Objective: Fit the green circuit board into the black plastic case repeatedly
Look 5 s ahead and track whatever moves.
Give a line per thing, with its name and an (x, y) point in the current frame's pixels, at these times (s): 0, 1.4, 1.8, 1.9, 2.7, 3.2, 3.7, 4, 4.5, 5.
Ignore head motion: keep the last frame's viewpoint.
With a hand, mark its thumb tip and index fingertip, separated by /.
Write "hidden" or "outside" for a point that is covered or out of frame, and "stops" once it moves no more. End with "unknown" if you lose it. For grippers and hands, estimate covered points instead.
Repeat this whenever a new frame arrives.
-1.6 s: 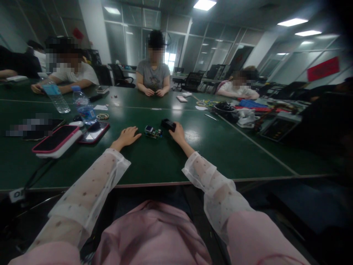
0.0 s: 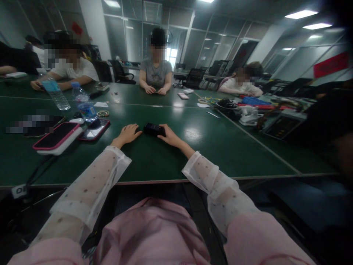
black plastic case: (154, 130) (154, 130) (155, 129) (155, 129) (171, 116) (171, 123) stops
right hand: (158, 135)/(159, 125) (158, 137)/(158, 126) (157, 135)/(158, 126) (157, 135)/(158, 125) (170, 121)/(176, 115) (172, 126)/(175, 120) (165, 123)/(165, 118) (156, 134)/(156, 126) (158, 129)/(159, 123) (172, 128)/(174, 120)

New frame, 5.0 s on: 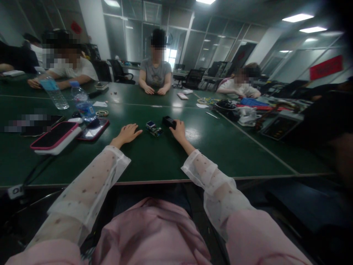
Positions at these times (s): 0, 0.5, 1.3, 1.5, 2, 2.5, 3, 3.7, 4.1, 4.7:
black plastic case: (170, 123) (168, 119) (153, 130) (153, 130) (153, 129) (155, 130) (154, 131) (158, 122) (170, 120) (168, 122)
right hand: (171, 128)/(173, 120) (170, 126)/(174, 115) (156, 136)/(155, 125) (156, 136)/(155, 126) (158, 136)/(155, 125) (158, 136)/(156, 126) (157, 137)/(156, 127) (159, 129)/(161, 119) (170, 125)/(174, 117) (169, 128)/(172, 120)

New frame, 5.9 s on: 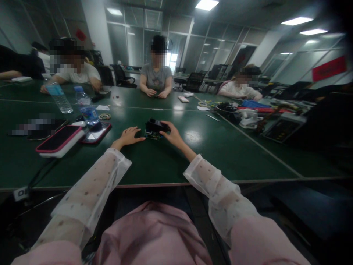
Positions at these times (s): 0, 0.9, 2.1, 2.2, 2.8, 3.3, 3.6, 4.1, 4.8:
black plastic case: (157, 127) (155, 133) (154, 134) (154, 134) (155, 134) (155, 133) (155, 133) (156, 131) (172, 123)
right hand: (160, 132)/(161, 122) (157, 139)/(157, 130) (157, 139)/(156, 130) (157, 139)/(156, 130) (157, 140)/(157, 128) (157, 139)/(158, 129) (157, 140)/(158, 130) (158, 137)/(160, 128) (173, 129)/(178, 122)

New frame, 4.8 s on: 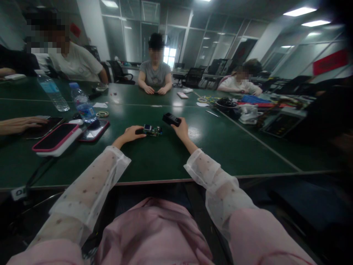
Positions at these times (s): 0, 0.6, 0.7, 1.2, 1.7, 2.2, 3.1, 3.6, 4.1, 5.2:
black plastic case: (172, 120) (170, 122) (170, 122) (170, 122) (162, 118) (155, 128) (153, 132) (153, 131) stops
right hand: (172, 125)/(177, 118) (170, 127)/(176, 119) (170, 127)/(176, 119) (172, 127)/(176, 120) (163, 123)/(168, 116) (156, 135)/(158, 125) (155, 139)/(155, 128) (155, 137)/(155, 129) unknown

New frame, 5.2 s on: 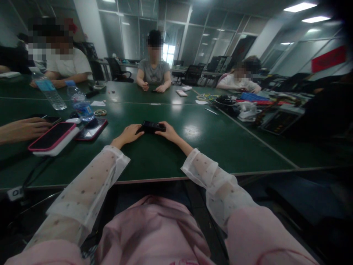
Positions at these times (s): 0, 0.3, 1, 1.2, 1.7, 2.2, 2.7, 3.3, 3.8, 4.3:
black plastic case: (153, 127) (155, 126) (174, 118) (172, 120) (172, 120) (172, 120) (172, 120) (168, 116) (156, 121) (153, 127)
right hand: (155, 133)/(158, 124) (156, 131)/(158, 123) (174, 122)/(179, 116) (173, 125)/(177, 118) (172, 125)/(178, 118) (173, 125)/(178, 118) (173, 125)/(178, 118) (169, 122)/(174, 115) (157, 127)/(160, 119) (156, 134)/(157, 124)

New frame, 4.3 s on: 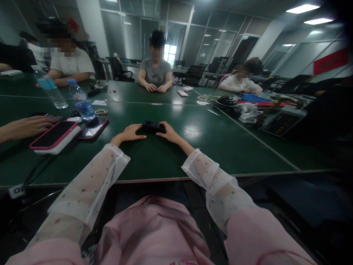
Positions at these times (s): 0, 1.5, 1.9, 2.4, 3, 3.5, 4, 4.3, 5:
black plastic case: (154, 127) (154, 127) (155, 126) (156, 125) (172, 112) (171, 120) (171, 120) (171, 120) (159, 117)
right hand: (157, 134)/(158, 124) (157, 134)/(157, 124) (157, 133)/(159, 123) (158, 132)/(159, 122) (172, 119)/(178, 112) (172, 125)/(176, 119) (171, 125)/(179, 116) (171, 125)/(178, 117) (161, 122)/(165, 114)

